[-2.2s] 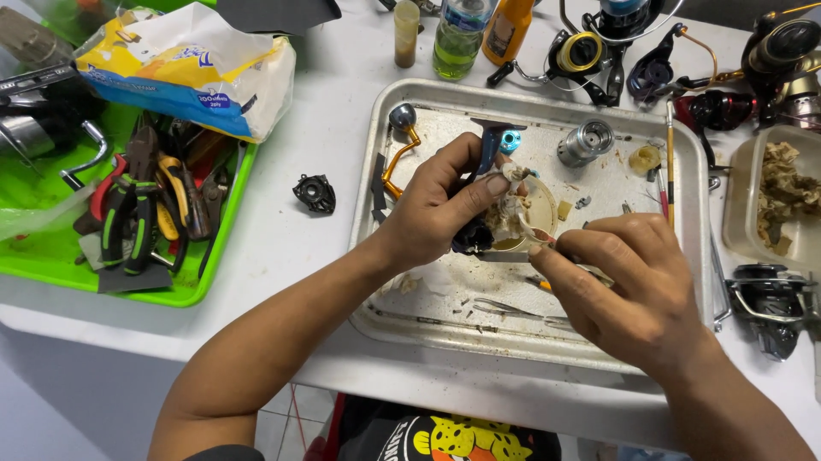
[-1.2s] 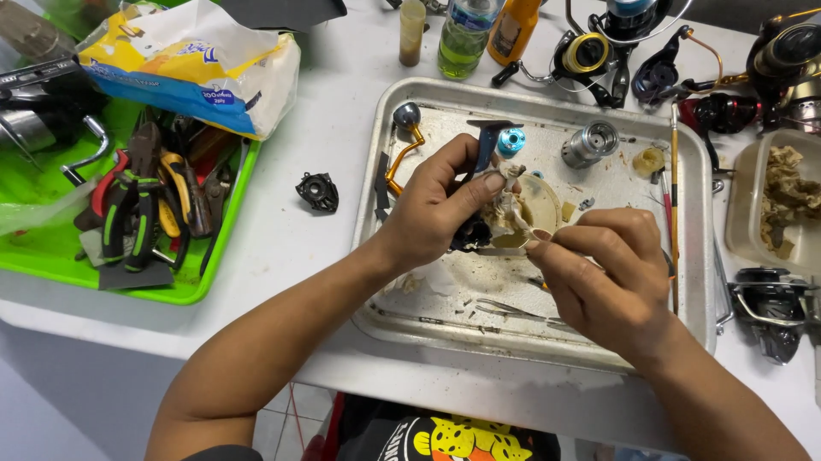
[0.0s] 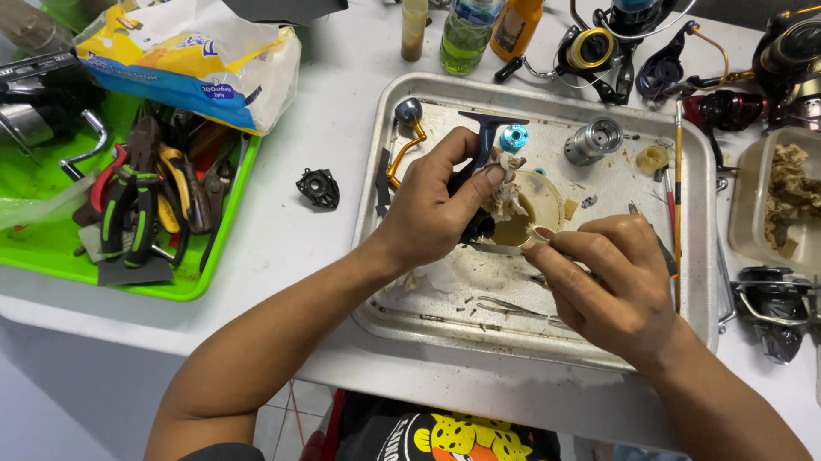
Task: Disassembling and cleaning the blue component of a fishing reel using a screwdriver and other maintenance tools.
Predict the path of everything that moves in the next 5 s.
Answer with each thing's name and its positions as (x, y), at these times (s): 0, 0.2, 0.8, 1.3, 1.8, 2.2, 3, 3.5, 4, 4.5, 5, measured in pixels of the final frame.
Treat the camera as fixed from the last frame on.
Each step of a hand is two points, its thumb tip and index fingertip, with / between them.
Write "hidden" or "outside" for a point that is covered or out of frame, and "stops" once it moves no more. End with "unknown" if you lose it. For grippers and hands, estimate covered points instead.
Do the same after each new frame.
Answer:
crumpled stained tissue: (505, 190) (505, 190) (507, 195) (507, 198) (506, 198) (502, 192) (506, 197) (506, 198) (507, 207) (504, 203) (511, 211)
snap-off cutter blade: (503, 250) (502, 249) (504, 252) (507, 255) (502, 255) (508, 258) (506, 251) (506, 252) (505, 256) (507, 264) (502, 268)
left hand: (499, 172)/(493, 173) (499, 171)/(496, 173) (500, 176)/(497, 176) (499, 177)/(500, 173) (501, 179)/(500, 173) (499, 175)/(494, 174) (504, 179)/(499, 175) (504, 182)/(502, 176) (505, 185)/(498, 186) (502, 180)/(498, 182) (508, 191)/(506, 187)
right hand: (539, 253)/(530, 247) (538, 254)/(530, 245) (538, 250)/(534, 247) (540, 257)/(541, 251) (536, 253)/(531, 249) (537, 260)/(540, 256) (535, 247)/(535, 252) (533, 251)/(537, 249) (540, 244)/(534, 256) (541, 263)/(540, 265) (531, 263)/(531, 266)

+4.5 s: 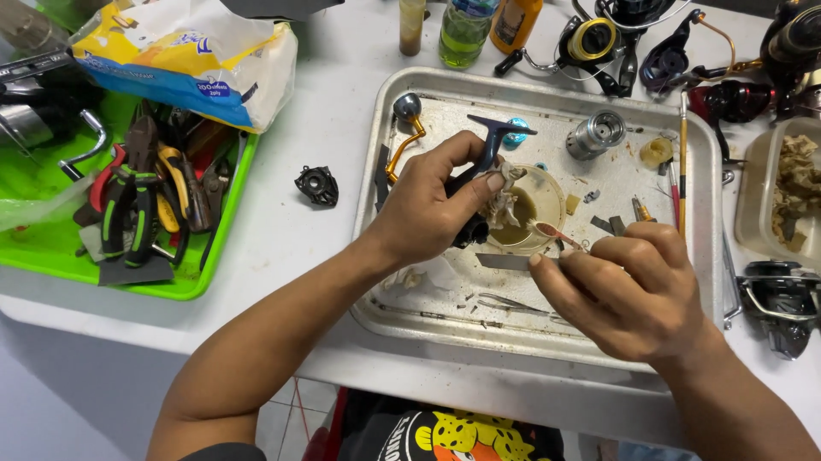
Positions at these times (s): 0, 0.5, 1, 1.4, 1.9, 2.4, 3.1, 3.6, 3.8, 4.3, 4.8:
dark blue fishing reel body: (471, 181) (473, 186) (473, 186) (477, 190) (470, 182) (473, 192) (471, 190) (460, 186) (470, 187) (480, 200) (483, 204)
crumpled stained tissue: (503, 200) (511, 208) (510, 207) (510, 211) (503, 206) (511, 214) (509, 209) (494, 206) (502, 213) (508, 232) (513, 225)
snap-off cutter blade: (507, 261) (502, 265) (504, 258) (503, 260) (506, 263) (502, 265) (505, 265) (549, 232) (565, 219) (549, 220) (521, 274)
left hand: (501, 176)/(497, 178) (508, 187)/(506, 183) (506, 187)/(504, 179) (509, 192)/(486, 194) (502, 184)/(500, 180) (512, 194)/(505, 193) (509, 189)/(499, 192) (491, 179)/(491, 176) (501, 192)/(500, 188) (509, 209)/(509, 201) (511, 208)/(507, 205)
right hand: (541, 260)/(540, 262) (531, 260)/(530, 264) (532, 254)/(533, 258) (538, 250)/(529, 259) (541, 260)/(537, 264) (535, 261)/(528, 263) (539, 258)/(532, 265) (593, 232)/(588, 232) (593, 227)/(591, 221) (578, 227)/(575, 222) (565, 272)/(566, 272)

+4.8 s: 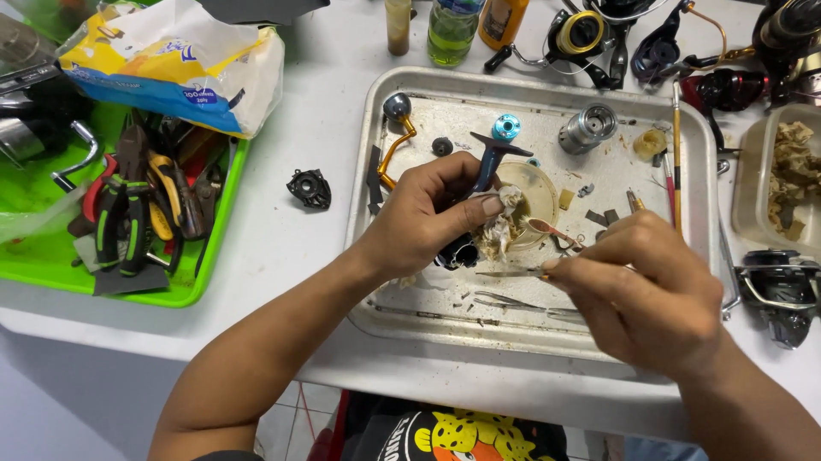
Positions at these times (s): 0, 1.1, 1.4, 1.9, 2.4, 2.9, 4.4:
dark blue fishing reel body: (471, 204) (467, 200) (466, 197) (469, 200) (465, 194) (449, 196) (477, 215)
crumpled stained tissue: (502, 224) (497, 221) (497, 218) (501, 220) (495, 215) (488, 217) (556, 212)
snap-off cutter blade: (511, 273) (479, 273) (495, 259) (481, 276) (500, 255) (509, 277) (539, 291)
left hand: (499, 207)/(495, 204) (495, 201)/(487, 199) (495, 202)/(491, 197) (497, 204)/(490, 201) (492, 197)/(490, 193) (477, 196)/(482, 179) (504, 211)/(502, 207)
right hand: (554, 270)/(556, 270) (519, 273)/(518, 270) (530, 258)/(525, 263) (521, 279)/(517, 274) (535, 251)/(532, 257) (533, 279)/(531, 267) (604, 223)/(609, 213)

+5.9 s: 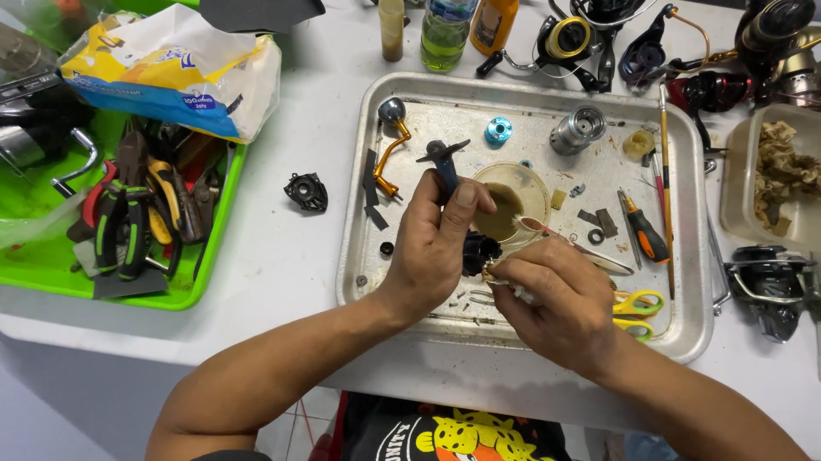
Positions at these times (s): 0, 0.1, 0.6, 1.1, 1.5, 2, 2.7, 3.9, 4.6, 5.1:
dark blue fishing reel body: (463, 227) (465, 228) (470, 236) (472, 237) (467, 223) (477, 222) (495, 233) (495, 229) (491, 227) (476, 222)
crumpled stained tissue: (493, 271) (492, 271) (525, 234) (497, 279) (502, 267) (527, 242) (525, 244) (539, 233) (535, 224) (537, 234)
left hand: (471, 188)/(490, 203) (464, 186)/(485, 204) (474, 186)/(493, 212) (474, 187)/(498, 208) (456, 172)/(487, 184) (494, 215)/(476, 208) (500, 250)/(493, 240) (493, 240)/(474, 235) (486, 247)/(467, 244) (482, 246)/(463, 200)
right hand: (489, 267)/(488, 270) (490, 264)/(491, 273) (526, 241)/(521, 238) (500, 276)/(494, 283) (509, 268)/(502, 274) (522, 241)/(524, 243) (517, 245)/(517, 241) (539, 236)/(539, 235) (538, 231)/(531, 230) (536, 241)/(538, 242)

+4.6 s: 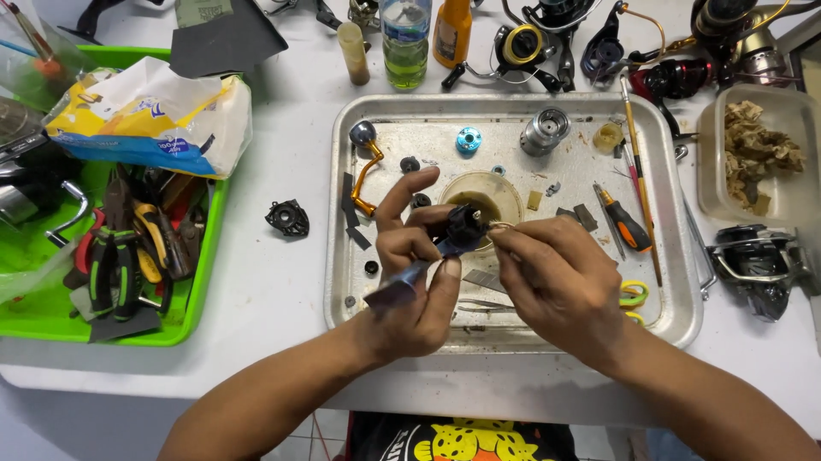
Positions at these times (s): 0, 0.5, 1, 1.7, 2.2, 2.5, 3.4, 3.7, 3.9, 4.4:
dark blue fishing reel body: (453, 238) (439, 234) (445, 256) (449, 263) (446, 259) (448, 261) (446, 260) (445, 260) stops
crumpled stained tissue: (496, 230) (497, 241) (505, 260) (494, 277) (510, 244) (494, 276) (494, 276) (490, 276) (491, 263) (513, 234)
left hand: (451, 258)/(430, 257) (447, 257)/(425, 215) (444, 281)/(429, 237) (448, 281)/(441, 239) (441, 277)/(443, 234) (444, 280)/(443, 237) (440, 280)/(444, 237) (437, 279)/(442, 235) (434, 275)/(443, 232) (439, 268)/(442, 234)
right hand: (501, 237)/(492, 237) (498, 248)/(498, 248) (524, 256)/(504, 266) (505, 282)/(493, 294) (520, 242)/(509, 254) (503, 275)/(492, 291) (503, 278)/(491, 293) (499, 277)/(483, 290) (502, 273)/(481, 282) (517, 244)/(518, 232)

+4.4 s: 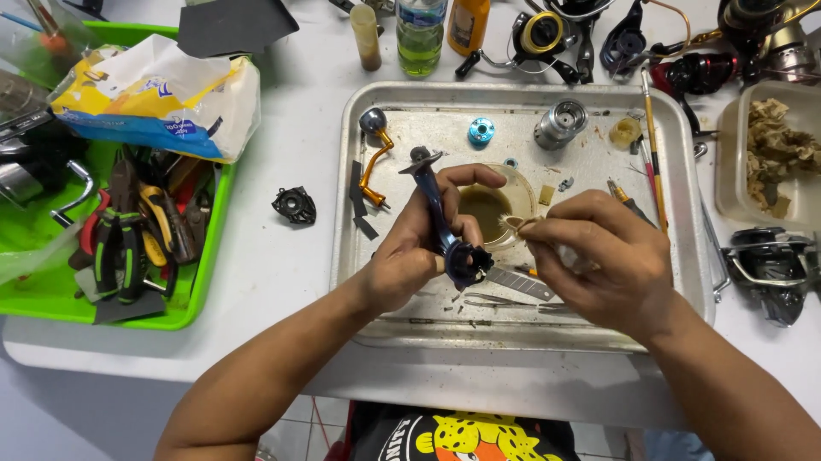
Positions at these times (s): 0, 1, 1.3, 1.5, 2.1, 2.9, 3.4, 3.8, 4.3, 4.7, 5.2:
dark blue fishing reel body: (454, 246) (451, 254) (457, 258) (459, 252) (458, 244) (455, 250) (454, 233) (460, 211) (469, 228) (470, 229) (471, 222)
crumpled stained tissue: (525, 228) (506, 220) (528, 228) (529, 246) (509, 243) (555, 258) (587, 181) (610, 184) (638, 189) stops
left hand: (447, 260)/(452, 226) (437, 273)/(450, 236) (445, 268)/(459, 236) (446, 272)/(461, 232) (451, 259)/(466, 224) (447, 264)/(461, 228) (440, 215)/(457, 209) (456, 205)/(449, 182) (467, 216)/(470, 193) (466, 212)/(479, 190) (455, 209)/(469, 186)
right hand: (528, 239)/(529, 226) (514, 232)/(505, 221) (532, 238)/(527, 220) (533, 254)/(524, 237) (526, 251)/(510, 233) (585, 261)/(550, 254) (587, 197)/(582, 173) (622, 202)/(647, 192) (602, 199)/(626, 156) (635, 176)/(658, 157) (637, 196)/(638, 187)

